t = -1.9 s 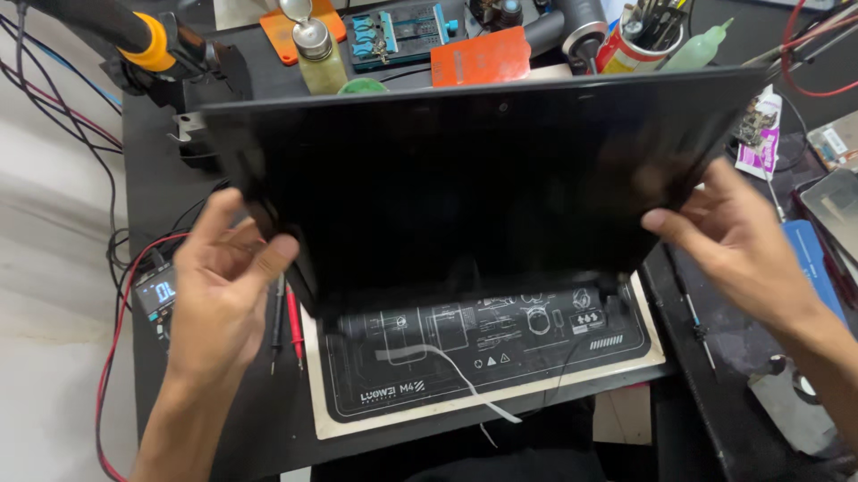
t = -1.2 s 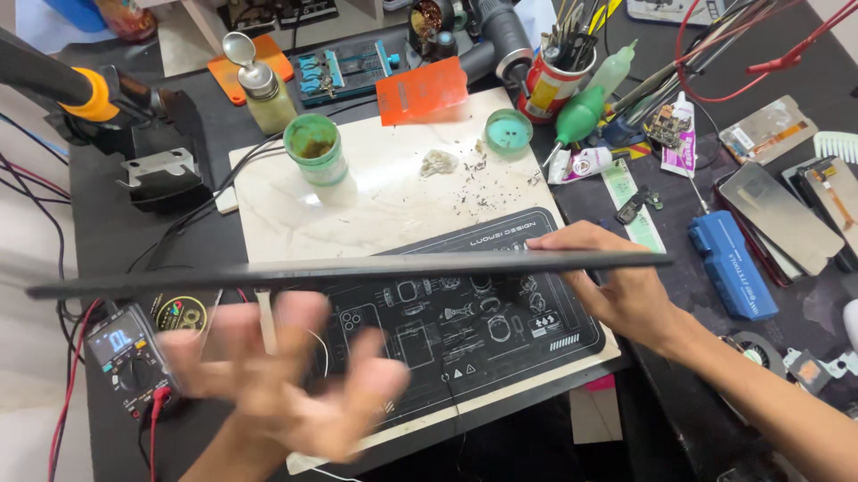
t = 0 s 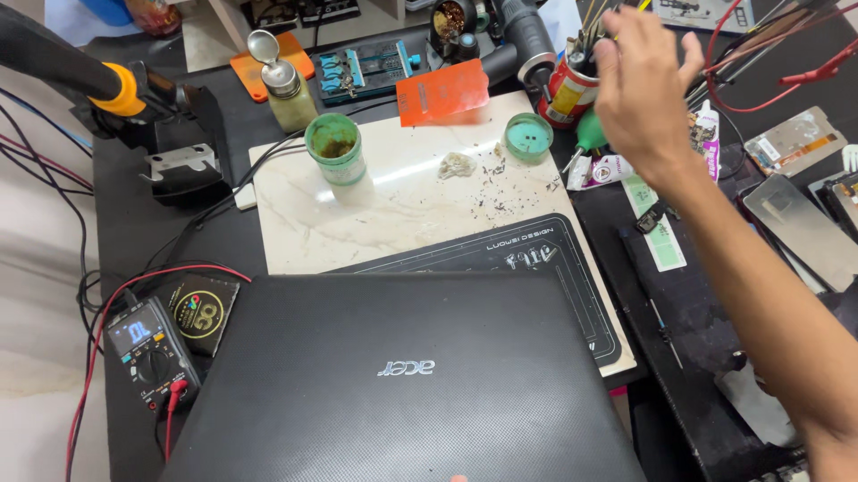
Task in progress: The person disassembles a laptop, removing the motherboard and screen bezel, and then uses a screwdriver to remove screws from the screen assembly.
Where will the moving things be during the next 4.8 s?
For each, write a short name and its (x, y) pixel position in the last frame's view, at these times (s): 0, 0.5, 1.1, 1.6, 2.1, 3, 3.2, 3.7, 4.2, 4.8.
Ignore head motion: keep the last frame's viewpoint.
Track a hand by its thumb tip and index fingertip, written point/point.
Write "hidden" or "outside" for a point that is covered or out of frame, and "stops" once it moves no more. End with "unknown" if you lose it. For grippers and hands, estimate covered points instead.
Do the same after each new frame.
black Acer laptop screen assembly: hidden hidden (398, 232) (406, 169) (415, 170) (415, 177) (420, 198) (403, 231) (399, 262) (404, 275)
long black pry tool: (603, 37) (703, 70) (597, 242) (812, 131) (813, 87) (829, 106) (823, 161) (808, 295) (815, 321) (808, 439)
right hand: (607, 49)/(606, 26) (670, 91)/(708, 34) (596, 245)/(600, 211) (716, 138)/(727, 124) (718, 91)/(730, 80) (736, 108)/(748, 93) (743, 156)/(759, 140) (704, 269)/(717, 259) (687, 319)/(688, 316) (686, 383)/(685, 374)

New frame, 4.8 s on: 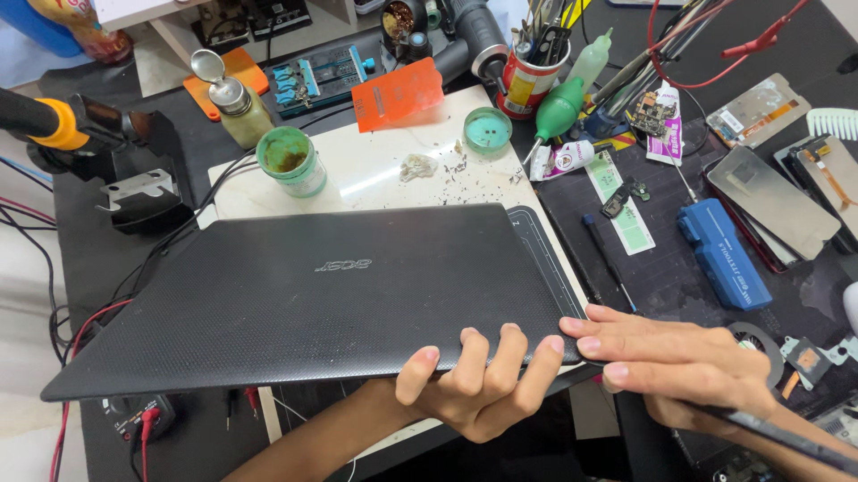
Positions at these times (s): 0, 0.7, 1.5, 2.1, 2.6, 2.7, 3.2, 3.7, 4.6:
black Acer laptop screen assembly: (342, 292) (336, 278) (350, 236) (351, 248) (353, 289) (354, 296) (351, 293) (349, 293) (341, 294)
long black pry tool: (737, 418) (729, 339) (747, 268) (755, 291) (756, 395) (764, 422) (763, 426) (758, 420) (754, 431)
left hand: (523, 359)/(546, 338) (511, 336)/(538, 315) (547, 273)/(562, 258) (538, 285)/(564, 282) (544, 349)/(564, 352) (538, 362)/(562, 360) (534, 367)/(560, 344) (527, 365)/(550, 349) (522, 365)/(540, 348)
right hand: (627, 372)/(620, 364) (622, 342)/(615, 341) (674, 257)/(692, 240) (681, 285)/(698, 261) (656, 367)/(674, 364) (654, 380)/(673, 379) (656, 387)/(670, 381) (651, 393)/(645, 387) (645, 389)/(647, 383)

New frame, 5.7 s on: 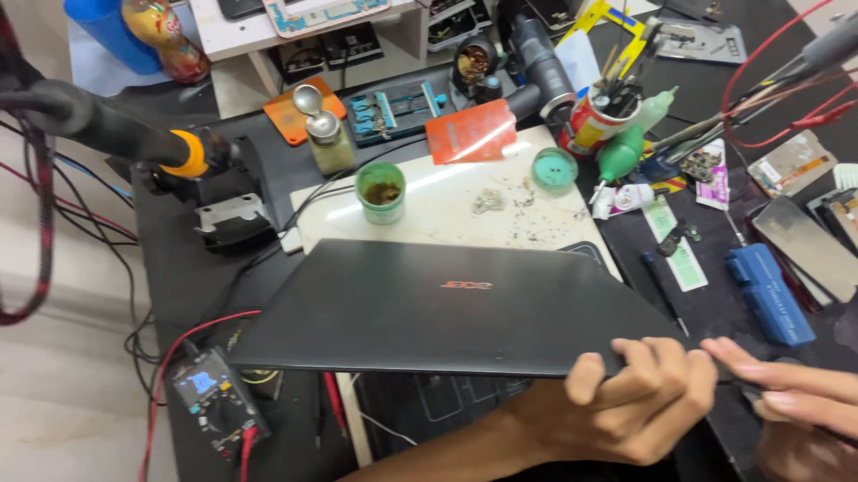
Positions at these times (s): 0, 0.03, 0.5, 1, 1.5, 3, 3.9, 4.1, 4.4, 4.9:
black Acer laptop screen assembly: (465, 305) (465, 303) (470, 301) (469, 288) (487, 290) (479, 294) (474, 306) (473, 307) (459, 323) (455, 320)
long black pry tool: (751, 388) (754, 385) (770, 393) (784, 400) outside outside (833, 472) (720, 408) (688, 429) hidden
left hand: (677, 363)/(684, 349) (677, 360)/(685, 348) (663, 366)/(664, 360) (666, 355)/(682, 341) (627, 322)/(628, 316) (603, 331)/(618, 312) (603, 348)/(606, 334) (582, 365)/(560, 337) (477, 365)/(486, 350) (462, 368)/(489, 363)
right hand: (769, 407)/(777, 388) (772, 405)/(786, 388) (649, 353)/(663, 365) (815, 404)/(790, 386) (807, 380)/(807, 369) (734, 385)/(763, 370) (764, 452)/(747, 408) (736, 445)/(736, 412) (700, 449)/(697, 435) (635, 439)/(629, 434)

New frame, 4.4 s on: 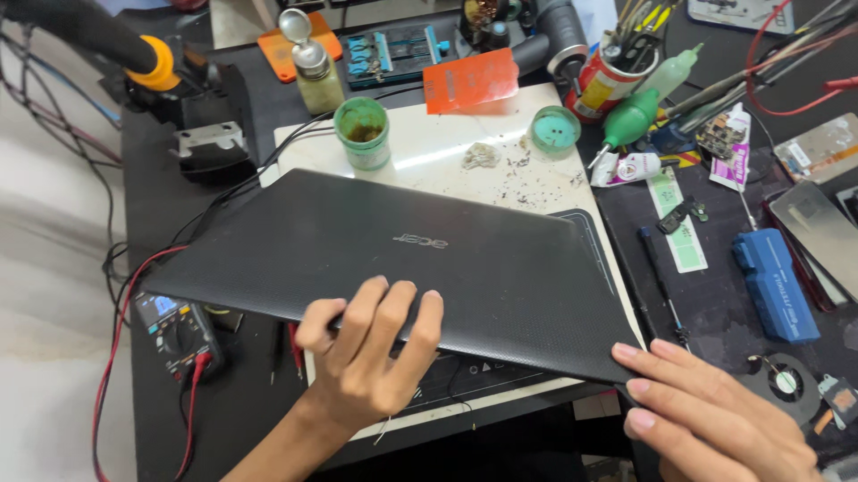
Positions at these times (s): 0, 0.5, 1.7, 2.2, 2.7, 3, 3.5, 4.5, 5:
black Acer laptop screen assembly: (409, 268) (411, 270) (421, 279) (430, 282) (436, 286) (438, 284) (433, 284) (403, 298) (414, 298)
left hand: (423, 313)/(433, 298) (413, 317)/(440, 315) (452, 334)/(459, 325) (479, 365)/(474, 338) (465, 375)/(476, 358) (430, 351)/(448, 331) (348, 338)/(318, 328) (320, 341)/(224, 367) (314, 325)/(266, 321)
right hand: (637, 418)/(634, 401) (578, 405)/(570, 398) (515, 411)/(508, 386) (493, 407)/(479, 402) (533, 395)/(524, 394) (537, 384)/(531, 385) (531, 386)/(526, 386) (355, 416)/(345, 403) (352, 412)/(334, 402)

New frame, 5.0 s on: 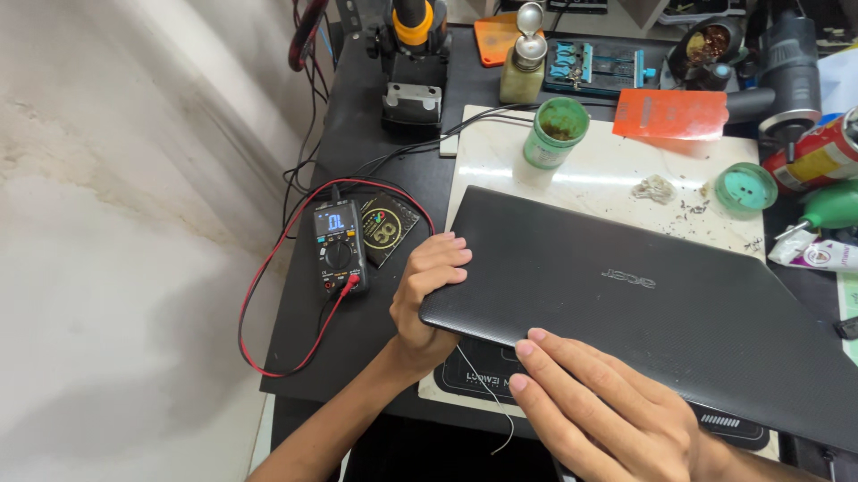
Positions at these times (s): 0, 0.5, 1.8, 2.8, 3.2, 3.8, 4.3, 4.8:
black Acer laptop screen assembly: (627, 301) (649, 298) (672, 283) (589, 314) (595, 322) (595, 322) (593, 323) (589, 317)
long black pry tool: hidden (471, 460) outside (831, 231) (812, 215) (845, 235) outside (811, 283)
left hand: (488, 290)/(458, 271) (494, 309)/(489, 292) (502, 294)/(520, 305) (514, 216)/(511, 187) (511, 229)/(506, 199) (701, 274)/(735, 239) (736, 261)/(767, 240) (724, 256)/(763, 235)
right hand: (537, 385)/(530, 368) (458, 378)/(446, 354) outside (746, 274)/(778, 267) (738, 279)/(769, 253) (829, 267)/(776, 254) outside (816, 300)/(823, 276)

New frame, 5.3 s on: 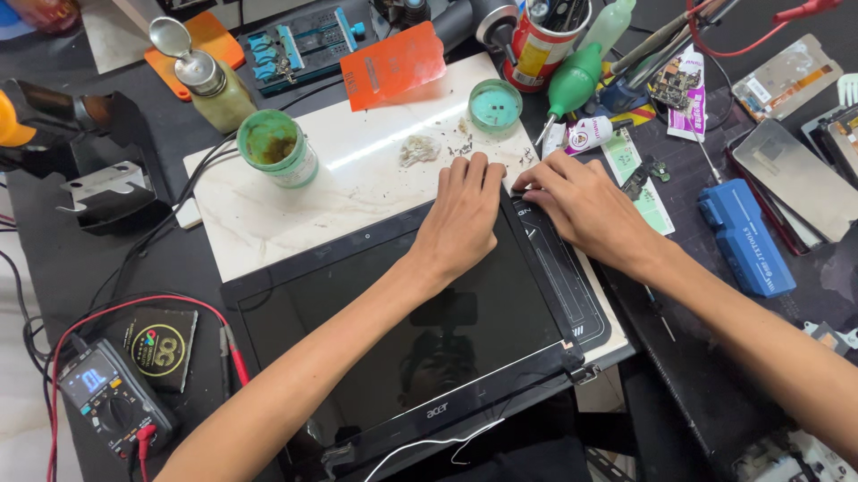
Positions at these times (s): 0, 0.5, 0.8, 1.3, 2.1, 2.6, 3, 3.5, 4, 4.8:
long black pry tool: (523, 191) (516, 186) (516, 187) (515, 184) (519, 207) (530, 228) (531, 231) (546, 257) (567, 307) hidden
left hand: (477, 220)/(499, 174) (481, 223)/(499, 178) (482, 221)/(500, 178) (483, 219)/(500, 177) (482, 221)/(498, 178) (482, 221)/(499, 178) (498, 236)/(526, 210) (525, 267)/(530, 245) (529, 268)/(534, 251) (532, 271)/(538, 246)
right hand: (533, 199)/(523, 184) (524, 197)/(519, 180) (522, 195)/(519, 179) (520, 192)/(519, 176) (530, 217)/(530, 202) (540, 238)/(535, 222) (545, 251)/(542, 235) (560, 270)/(557, 255) (577, 319)/(578, 305) (606, 312)/(601, 293)

